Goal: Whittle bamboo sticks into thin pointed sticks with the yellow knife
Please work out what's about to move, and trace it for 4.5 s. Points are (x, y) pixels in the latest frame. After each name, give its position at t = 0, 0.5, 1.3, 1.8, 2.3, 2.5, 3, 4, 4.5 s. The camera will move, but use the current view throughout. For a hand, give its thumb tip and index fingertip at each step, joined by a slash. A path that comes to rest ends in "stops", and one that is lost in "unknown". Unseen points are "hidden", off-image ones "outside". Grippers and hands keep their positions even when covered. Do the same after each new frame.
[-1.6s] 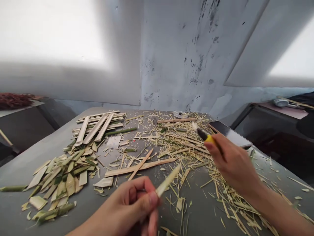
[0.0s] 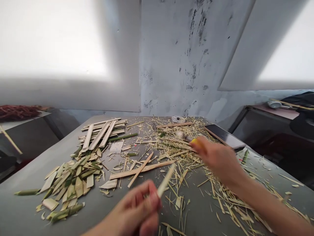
yellow and black utility knife: (194, 142) (188, 179) (185, 181) (185, 169) (214, 134) (200, 153) (186, 184) (201, 158) (186, 149)
short tapered bamboo stick: (165, 182) (160, 173) (162, 175) (161, 178) (175, 194) (163, 178) (163, 181) (145, 155) (148, 125)
left hand: (160, 192)/(158, 205) (154, 179)/(155, 194) (156, 183)/(154, 196) (157, 184)/(155, 198) (169, 217)/(162, 229) (155, 186)/(158, 198) (158, 187)/(157, 204) (149, 156)/(148, 165) (150, 124)/(155, 132)
right hand: (196, 150)/(205, 154) (185, 192)/(186, 177) (183, 194)/(185, 180) (181, 176)/(191, 171) (210, 137)/(219, 146) (196, 159)/(202, 161) (179, 198)/(188, 185) (198, 165)/(204, 161) unknown

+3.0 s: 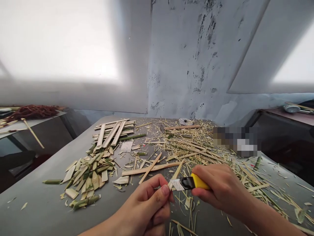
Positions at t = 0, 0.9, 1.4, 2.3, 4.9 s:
yellow and black utility knife: (196, 182) (210, 159) (196, 150) (165, 131) hidden
short tapered bamboo stick: (174, 178) (156, 153) (160, 125) (151, 110) (139, 97)
left hand: (170, 182)/(169, 198) (161, 153)/(159, 162) (162, 123)/(166, 132) (143, 118)/(149, 113) (139, 100)/(140, 107)
right hand: (190, 195)/(197, 184) (207, 166)/(213, 163) unknown

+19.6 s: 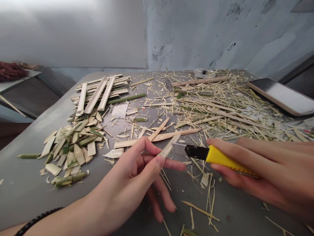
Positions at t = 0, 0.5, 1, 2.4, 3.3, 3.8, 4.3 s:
yellow and black utility knife: (216, 157) (215, 164) hidden (223, 162) (216, 165) (212, 167) (215, 162)
right hand: (227, 168)/(213, 150) (224, 176)/(208, 156) unknown

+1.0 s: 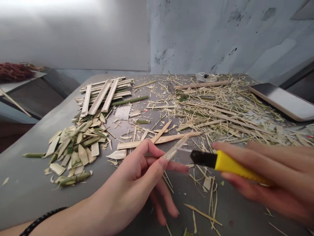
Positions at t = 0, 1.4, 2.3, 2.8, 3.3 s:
yellow and black utility knife: hidden (225, 165) (218, 168) (215, 170) (217, 165)

